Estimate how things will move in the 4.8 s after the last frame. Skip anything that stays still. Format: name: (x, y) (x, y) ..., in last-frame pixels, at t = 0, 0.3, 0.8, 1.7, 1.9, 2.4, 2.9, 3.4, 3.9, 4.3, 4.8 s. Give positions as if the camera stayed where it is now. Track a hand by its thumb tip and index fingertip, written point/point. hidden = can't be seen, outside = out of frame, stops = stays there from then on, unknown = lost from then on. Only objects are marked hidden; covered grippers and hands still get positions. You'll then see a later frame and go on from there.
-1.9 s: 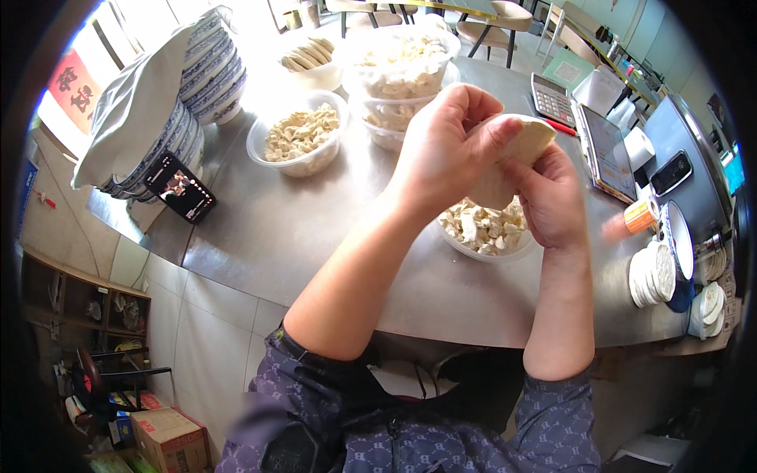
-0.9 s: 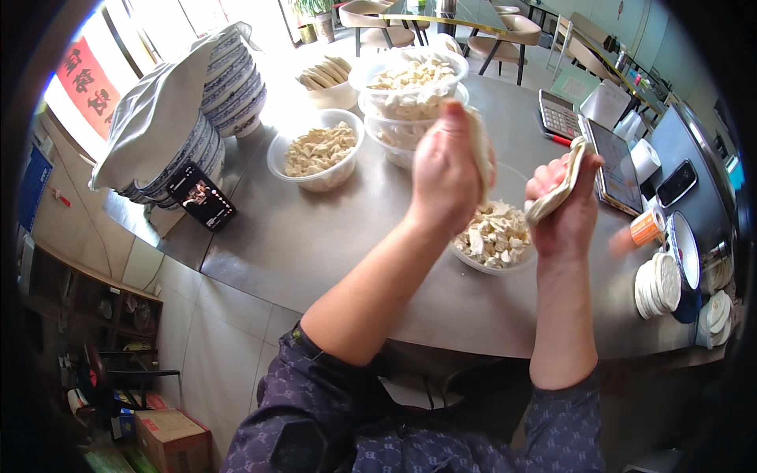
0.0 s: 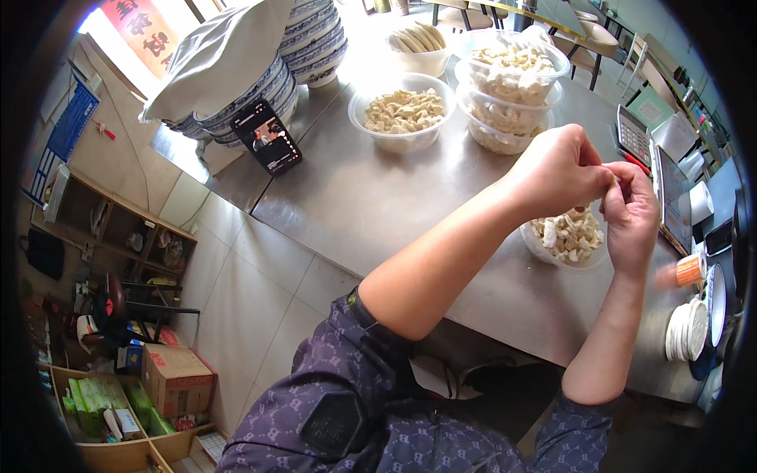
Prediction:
pale flatbread: (614, 179) (607, 177) (609, 161) (596, 177) (591, 162) (587, 161) (579, 158) (585, 151) (600, 168) (597, 168) (598, 162)
left hand: (610, 184)/(587, 171) (608, 179)/(584, 170) (606, 166)/(594, 150) (601, 181)/(587, 168) (596, 169)/(581, 157) (594, 165)/(583, 155) (590, 162)/(581, 153) (590, 163)/(579, 157) (601, 170)/(587, 159) (591, 170)/(580, 164) (587, 151)/(584, 142)

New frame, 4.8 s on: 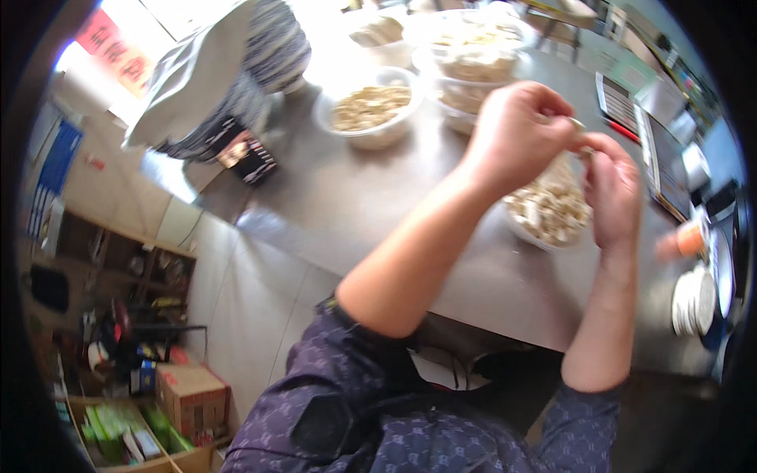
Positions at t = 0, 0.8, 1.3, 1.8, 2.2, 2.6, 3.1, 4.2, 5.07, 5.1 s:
pale flatbread: (577, 132) hidden hidden hidden hidden hidden hidden (553, 150) (627, 135) (626, 133)
left hand: (562, 121)/(559, 113) (575, 144)/(567, 138) (571, 165)/(559, 152) (583, 140)/(574, 132) (587, 146)/(574, 140) (579, 151)/(567, 139) (583, 142)/(578, 137) (543, 155)/(531, 131) (627, 150)/(602, 152) (626, 148)/(603, 152)
right hand: (591, 150)/(571, 143) (600, 147)/(596, 134) (579, 159)/(580, 153) (584, 141)/(578, 135) (587, 141)/(588, 143) (576, 147)/(578, 139) (583, 146)/(575, 133) (572, 156)/(573, 132) (648, 159)/(618, 139) (649, 160)/(618, 140)

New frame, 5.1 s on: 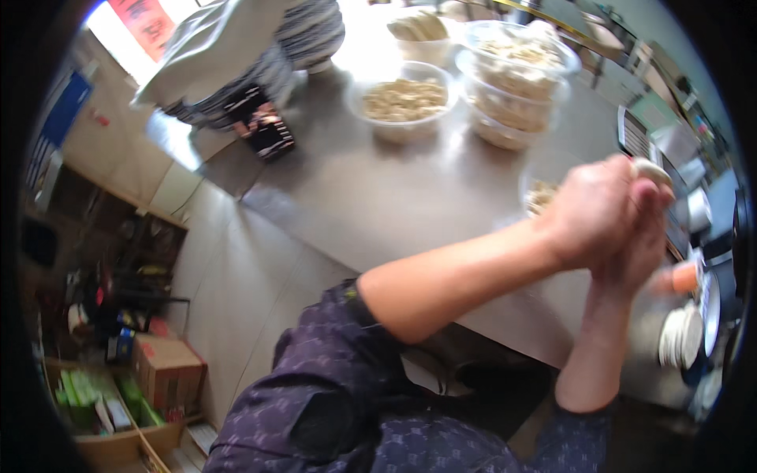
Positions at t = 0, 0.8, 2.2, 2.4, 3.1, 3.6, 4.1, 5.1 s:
pale flatbread: (649, 173) (593, 137) (601, 154) (605, 164) (596, 168) (598, 141) (606, 156) (605, 178)
left hand: (650, 187)/(627, 187) (602, 127)/(595, 145) (601, 157)/(585, 155) (601, 165)/(586, 163) (600, 170)/(589, 163) (607, 170)/(596, 155) (605, 187)/(589, 176) (592, 188)/(582, 181)
right hand: (664, 201)/(640, 177) (628, 162)/(617, 150) (615, 169)/(604, 161) (601, 172)/(599, 163) (603, 176)/(612, 170) (618, 172)/(604, 152) (597, 177)/(603, 180) (607, 183)/(606, 173)

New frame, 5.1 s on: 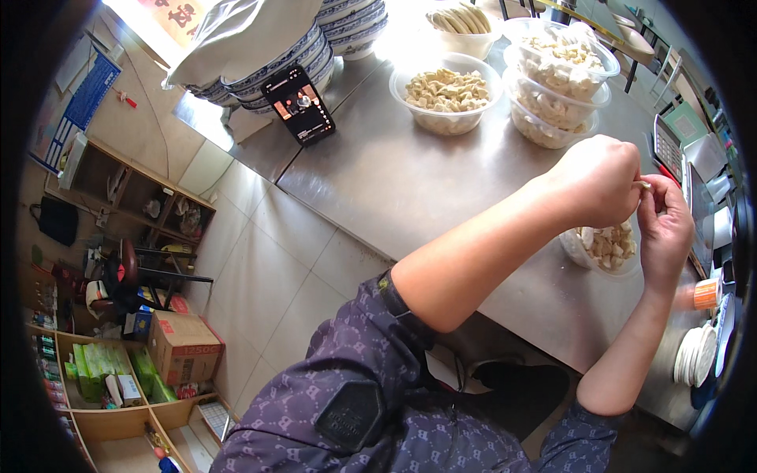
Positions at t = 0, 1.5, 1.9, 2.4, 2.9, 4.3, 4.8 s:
pale flatbread: (641, 184) (647, 181) (643, 172) (662, 185) hidden hidden hidden
left hand: (629, 194)/(619, 186) (643, 192)/(632, 180) (639, 183)/(634, 171) (650, 192)/(645, 182) (646, 188)/(638, 176) (642, 191)/(634, 180) (643, 184)/(639, 178)
right hand: (642, 190)/(641, 180) (634, 184)/(640, 185) (654, 182)/(651, 180) (666, 187)/(658, 179) (649, 183)/(647, 178) (647, 186)/(647, 180) (647, 180)/(647, 173)

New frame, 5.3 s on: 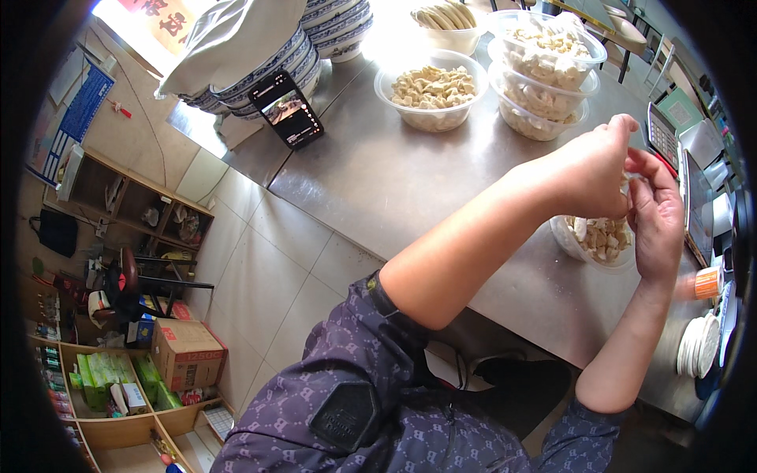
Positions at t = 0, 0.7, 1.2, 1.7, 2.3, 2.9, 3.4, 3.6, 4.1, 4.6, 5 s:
pale flatbread: (627, 180) (640, 165) (642, 157) (652, 176) (652, 170) (655, 178) (651, 184) (649, 187) (651, 187) (642, 183) (634, 179)
left hand: (617, 201)/(624, 127) (639, 172)/(630, 156) (639, 157)/(633, 144) (641, 181)/(629, 167) (642, 169)/(632, 159) (641, 185)/(631, 171) (636, 173)/(629, 163) (627, 182)/(620, 168) (631, 180)/(621, 165) (639, 171)/(635, 165) (624, 183)/(614, 173)
right hand: (637, 176)/(630, 160) (645, 171)/(641, 168) (651, 166)/(643, 151) (643, 173)/(644, 172) (646, 168)/(640, 160) (642, 171)/(642, 167) (646, 164)/(639, 154) (633, 174)/(637, 169) (637, 170)/(634, 164) (642, 169)/(637, 153) (637, 179)/(638, 166)

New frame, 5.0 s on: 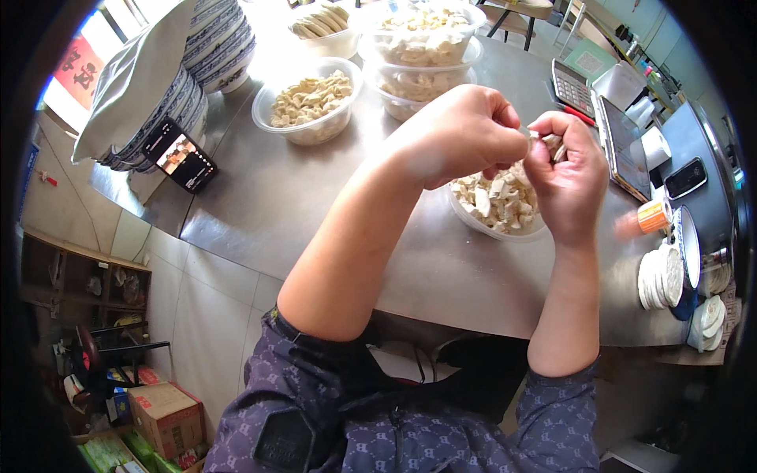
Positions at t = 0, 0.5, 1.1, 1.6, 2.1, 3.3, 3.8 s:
pale flatbread: (535, 138) (516, 141) (547, 127) (539, 128) hidden (544, 128) (545, 130)
left hand: (522, 147)/(511, 138) (496, 154)/(488, 128) (543, 136)/(527, 131) (530, 135)/(516, 116) (536, 135)/(522, 127) (533, 134)/(520, 122) (530, 132)/(522, 122)
right hand: (540, 138)/(537, 124) (517, 146)/(518, 120) (564, 127)/(556, 107) (549, 132)/(538, 125) (548, 131)/(546, 130) (539, 126)/(538, 127) (552, 130)/(545, 122)

